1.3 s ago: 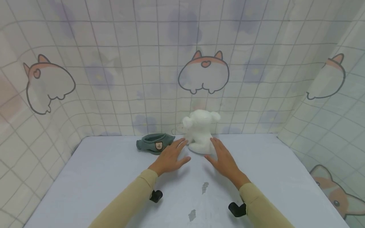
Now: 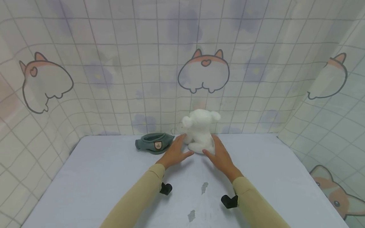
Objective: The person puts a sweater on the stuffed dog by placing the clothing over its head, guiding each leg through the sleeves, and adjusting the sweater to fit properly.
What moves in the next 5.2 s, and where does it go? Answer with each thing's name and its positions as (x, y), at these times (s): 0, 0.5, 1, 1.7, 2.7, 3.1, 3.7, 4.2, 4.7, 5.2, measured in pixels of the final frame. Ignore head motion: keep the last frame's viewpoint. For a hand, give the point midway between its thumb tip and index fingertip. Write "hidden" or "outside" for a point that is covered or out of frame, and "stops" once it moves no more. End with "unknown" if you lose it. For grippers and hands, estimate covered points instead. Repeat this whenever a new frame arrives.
left hand: (189, 142) (187, 141) (188, 141) (188, 141) (183, 133) (183, 133) (187, 134) (188, 138) (189, 140) (190, 144)

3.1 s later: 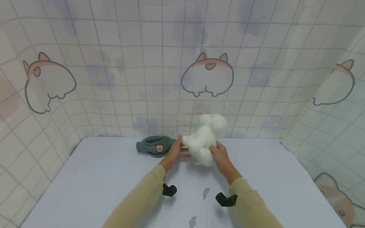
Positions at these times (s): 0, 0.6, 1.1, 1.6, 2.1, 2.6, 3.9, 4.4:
left hand: (186, 136) (189, 137) (190, 141) (191, 143) (193, 147) (192, 151) (192, 148) (191, 147)

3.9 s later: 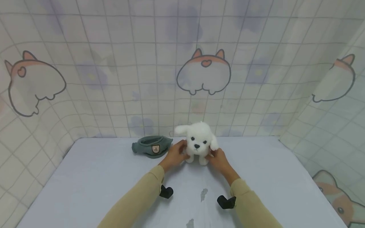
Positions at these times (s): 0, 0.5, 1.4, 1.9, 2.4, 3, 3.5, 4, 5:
left hand: (189, 148) (188, 147) (184, 152) (179, 154) (176, 154) (170, 152) (162, 151) (156, 150) (145, 143)
right hand: (205, 148) (206, 148) (207, 153) (199, 157) (194, 159) (184, 158) (179, 156) (173, 154) (169, 146)

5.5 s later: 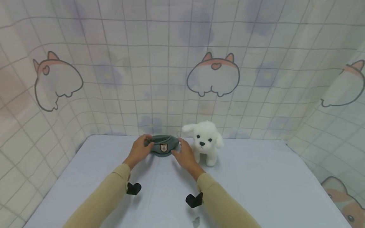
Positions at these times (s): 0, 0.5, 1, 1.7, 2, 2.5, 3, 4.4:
green dog sweater with badge: (162, 146) (162, 146) (162, 147) (160, 150) (160, 151) (161, 153) (162, 157) (186, 155)
left hand: (154, 139) (151, 138) (154, 137) (155, 140) (157, 141) (160, 143) (157, 150) (180, 149)
right hand: (175, 142) (175, 139) (172, 139) (168, 140) (168, 141) (170, 145) (171, 150) (197, 151)

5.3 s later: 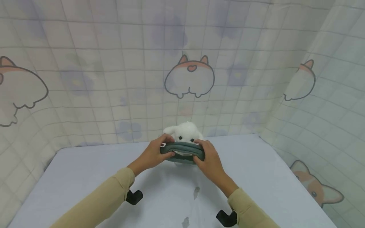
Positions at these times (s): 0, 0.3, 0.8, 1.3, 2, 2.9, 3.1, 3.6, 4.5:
green dog sweater with badge: (182, 152) (183, 149) (186, 147) (186, 146) (186, 145) (187, 145) (187, 145) (186, 145) (186, 151)
left hand: (174, 146) (175, 143) (176, 142) (175, 140) (176, 135) (178, 133) (178, 133) (178, 133) (176, 135)
right hand: (193, 147) (194, 145) (195, 140) (193, 136) (195, 134) (195, 133) (195, 133) (194, 134) (192, 137)

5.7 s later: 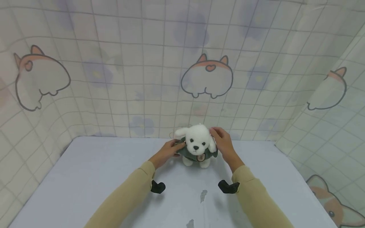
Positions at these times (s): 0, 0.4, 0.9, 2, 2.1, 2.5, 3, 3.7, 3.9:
white stuffed dog: (197, 145) (196, 146) (197, 146) (203, 146) (203, 147) (200, 148) (193, 158) stops
left hand: (184, 141) (186, 151) (188, 152) (186, 146) (186, 145) (183, 142) (183, 143) (179, 144) (179, 144)
right hand: (208, 128) (194, 126) (194, 129) (211, 129) (212, 130) (214, 134) (211, 154) (209, 142) (205, 139)

